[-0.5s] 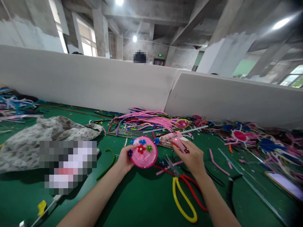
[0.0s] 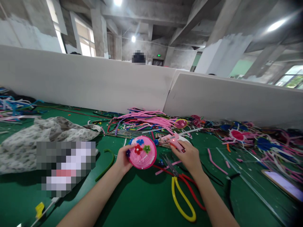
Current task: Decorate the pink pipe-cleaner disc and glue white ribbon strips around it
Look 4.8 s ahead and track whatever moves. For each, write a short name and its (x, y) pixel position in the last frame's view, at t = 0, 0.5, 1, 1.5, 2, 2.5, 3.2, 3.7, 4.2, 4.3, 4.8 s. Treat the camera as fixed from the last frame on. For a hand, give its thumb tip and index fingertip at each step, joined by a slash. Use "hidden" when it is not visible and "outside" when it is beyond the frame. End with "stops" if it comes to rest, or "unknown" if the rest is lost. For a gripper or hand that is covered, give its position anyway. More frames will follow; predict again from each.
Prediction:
pink pipe-cleaner disc with flowers: (143, 153) (143, 154) (149, 168) (147, 165) stops
pink hot glue gun: (171, 141) (168, 151) stops
left hand: (135, 146)/(137, 142) (136, 146)/(138, 144) (143, 156)/(145, 156) (142, 155)/(146, 154) stops
right hand: (172, 146)/(174, 143) (171, 145)/(170, 146) (167, 151)/(165, 149) (168, 154)/(168, 154) (167, 154)/(166, 154) (166, 154)/(166, 155) (165, 155)/(165, 156) (166, 155)/(165, 156) (168, 152)/(167, 153) (168, 153)/(167, 154) (169, 146)/(167, 147)

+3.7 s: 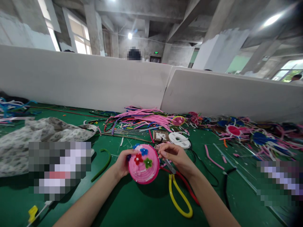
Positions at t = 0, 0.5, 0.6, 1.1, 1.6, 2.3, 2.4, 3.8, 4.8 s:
left hand: (138, 153)/(140, 153) (138, 153)/(142, 152) (138, 153)/(142, 152) (137, 154)/(142, 153) (138, 152)/(142, 152) (137, 152)/(140, 151) (137, 152)/(141, 151) (147, 158)/(150, 148) (136, 145)/(139, 144)
right hand: (161, 152)/(161, 153) (164, 150)/(163, 151) (164, 150)/(163, 151) (165, 143)/(163, 144) (166, 142)/(164, 145) (163, 147)/(161, 147) (163, 148)/(161, 147) (152, 157)/(154, 150) (152, 156)/(152, 151)

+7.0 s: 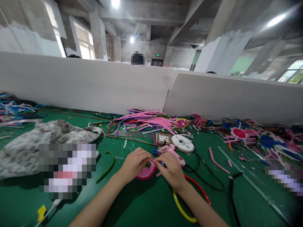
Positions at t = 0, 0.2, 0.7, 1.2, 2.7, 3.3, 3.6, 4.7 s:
left hand: (151, 159)/(154, 160) (152, 161)/(154, 160) (150, 159)/(154, 161) (151, 160)/(152, 161) (145, 149)/(148, 151) (154, 163)/(150, 163) (154, 165)/(149, 164) (154, 161)/(150, 158)

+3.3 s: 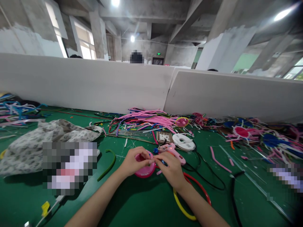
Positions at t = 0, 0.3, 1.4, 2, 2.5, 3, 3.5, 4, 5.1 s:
left hand: (154, 162)/(149, 161) (154, 163)/(149, 162) (154, 159)/(150, 157) (154, 158)/(146, 157) (155, 159)/(146, 156) (154, 160)/(142, 159) (153, 156)/(148, 149) (152, 156)/(146, 152) (155, 160)/(145, 158)

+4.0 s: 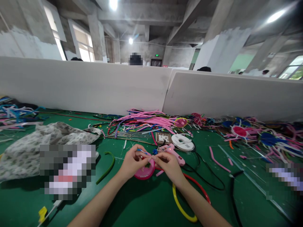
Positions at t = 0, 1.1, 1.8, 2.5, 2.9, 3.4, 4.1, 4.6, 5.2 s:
left hand: (151, 158)/(144, 153) (153, 161)/(144, 160) (116, 136)/(113, 140) (154, 163)/(159, 162) (151, 161)/(154, 162) (120, 136)/(121, 141) (133, 147)/(131, 137) (135, 146)/(137, 147) (146, 156)/(146, 159)
right hand: (152, 157)/(152, 161) (152, 162)/(153, 164) (157, 153)/(152, 152) (151, 184)/(146, 169) (151, 183)/(146, 167) (167, 153)/(157, 141) (160, 152)/(164, 150) (159, 157)/(159, 146) (155, 159)/(155, 148)

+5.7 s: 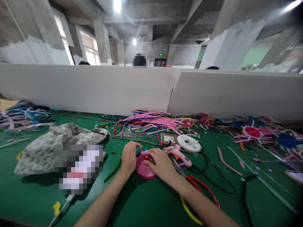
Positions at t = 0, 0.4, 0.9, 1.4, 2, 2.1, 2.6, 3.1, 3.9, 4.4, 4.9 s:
pink pipe-cleaner disc with flowers: (147, 165) (154, 150) (160, 159) (153, 153) (155, 155) (155, 156) (159, 149) (158, 149) (155, 162) (154, 165) (152, 163)
left hand: (134, 144)/(142, 149) (144, 145)/(147, 145) (150, 159)/(152, 151) (143, 146)/(146, 145) (142, 145)/(146, 147) (143, 146)/(146, 147) (145, 146)/(147, 150) (147, 148)/(149, 152) (149, 152)/(149, 151) (150, 154)/(151, 154) (147, 150)/(147, 151)
right hand: (145, 162)/(144, 155) (159, 153)/(159, 145) (170, 152)/(169, 146) (165, 156)/(163, 147) (165, 155)/(163, 150) (164, 155)/(162, 151) (169, 152)/(169, 149) (168, 152)/(170, 150) (162, 159)/(164, 149) (161, 160)/(161, 153) (164, 155)/(164, 156)

